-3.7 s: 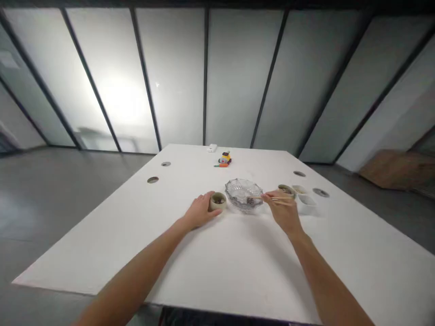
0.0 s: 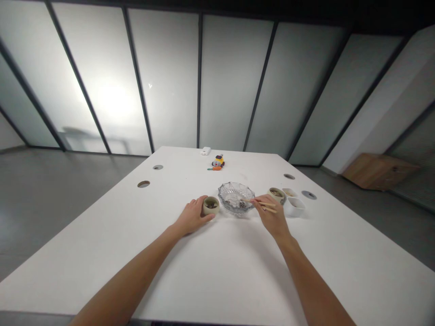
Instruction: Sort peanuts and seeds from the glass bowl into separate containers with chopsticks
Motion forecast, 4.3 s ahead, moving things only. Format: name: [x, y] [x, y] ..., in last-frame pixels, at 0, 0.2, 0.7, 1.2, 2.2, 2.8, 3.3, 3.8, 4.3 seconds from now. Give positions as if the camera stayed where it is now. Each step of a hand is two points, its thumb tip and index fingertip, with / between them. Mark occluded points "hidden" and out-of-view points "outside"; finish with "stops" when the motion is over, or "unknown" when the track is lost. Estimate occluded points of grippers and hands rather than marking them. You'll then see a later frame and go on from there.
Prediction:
right hand: [253, 200]/[251, 204] [252, 200]/[251, 204] [258, 196]/[255, 199] [255, 198]/[253, 203] [255, 199]/[255, 204] [255, 199]/[255, 204] [254, 198]/[255, 203] [259, 193]/[256, 199] [249, 200]/[249, 202]

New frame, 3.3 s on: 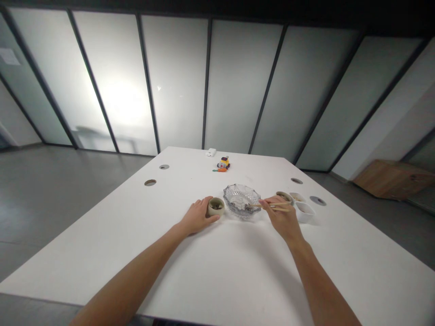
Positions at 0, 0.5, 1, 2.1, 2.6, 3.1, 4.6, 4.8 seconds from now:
pair of wooden chopsticks: [270, 206] [272, 205] [265, 206] [266, 209] [250, 216] [249, 216] [257, 209] [255, 209]
right hand: [261, 201]/[261, 206] [266, 195]/[262, 202] [256, 203]/[255, 205] [258, 202]/[255, 207] [242, 212]/[242, 217] [241, 213]/[240, 218] [249, 204]/[246, 208] [247, 205]/[245, 209]

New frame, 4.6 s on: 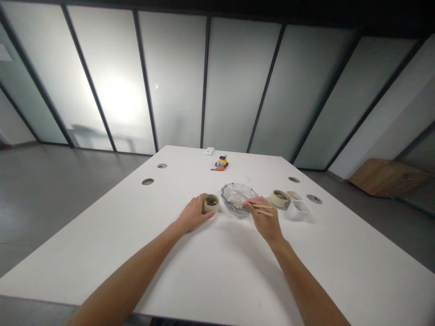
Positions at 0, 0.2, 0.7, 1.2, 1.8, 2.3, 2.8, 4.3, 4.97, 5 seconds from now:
pair of wooden chopsticks: [254, 207] [252, 207] [253, 208] [252, 209] [262, 205] [249, 206] [250, 206] [266, 200] [270, 197] [268, 197]
right hand: [246, 202]/[244, 207] [244, 204]/[242, 208] [245, 204]/[243, 208] [245, 204]/[243, 209] [252, 199]/[249, 203] [243, 203]/[241, 206] [243, 202]/[242, 205] [261, 193]/[257, 199] [265, 189]/[262, 195] [263, 190]/[261, 195]

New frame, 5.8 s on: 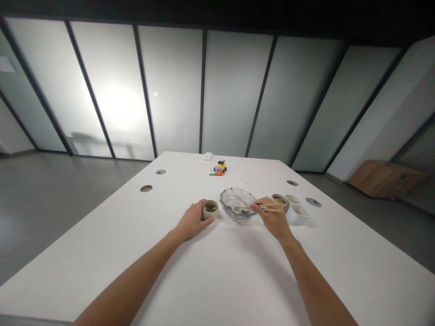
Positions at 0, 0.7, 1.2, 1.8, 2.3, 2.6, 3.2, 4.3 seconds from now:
pair of wooden chopsticks: [260, 207] [261, 209] [261, 209] [251, 212] [253, 212] [253, 212] [254, 210] [248, 211]
right hand: [252, 202]/[252, 208] [253, 204]/[253, 209] [253, 205]/[253, 209] [246, 205]/[243, 210] [245, 207]/[243, 211] [245, 208]/[243, 212] [247, 207]/[245, 210] [241, 208]/[240, 211]

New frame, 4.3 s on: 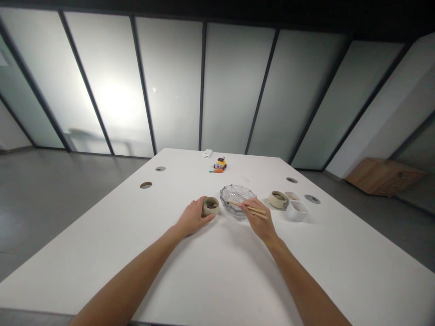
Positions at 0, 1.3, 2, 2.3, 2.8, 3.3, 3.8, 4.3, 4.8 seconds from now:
pair of wooden chopsticks: [247, 207] [248, 208] [246, 209] [249, 208] [249, 209] [250, 208] [249, 210] [257, 207] [267, 207]
right hand: [241, 205]/[240, 208] [242, 205]/[240, 209] [240, 208]/[238, 211] [243, 206]/[241, 210] [241, 206]/[240, 211] [243, 205]/[241, 208] [241, 207]/[239, 211] [250, 201]/[247, 206] [259, 200]/[258, 198]

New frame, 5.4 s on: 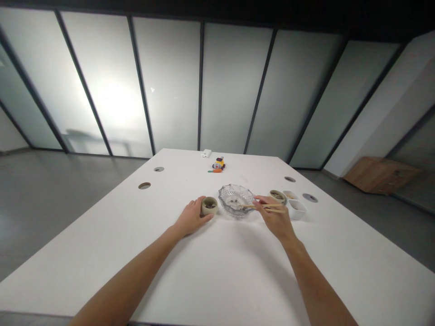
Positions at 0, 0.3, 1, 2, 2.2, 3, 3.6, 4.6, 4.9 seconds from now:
pair of wooden chopsticks: [264, 207] [263, 205] [257, 206] [258, 207] [260, 207] [262, 207] [260, 207] [253, 206] [254, 206]
right hand: [254, 201]/[253, 199] [254, 201]/[253, 202] [251, 204]/[250, 207] [252, 203]/[251, 207] [252, 202]/[251, 208] [253, 202]/[253, 206] [253, 203]/[252, 207] [247, 203]/[245, 206] [247, 202]/[245, 206]

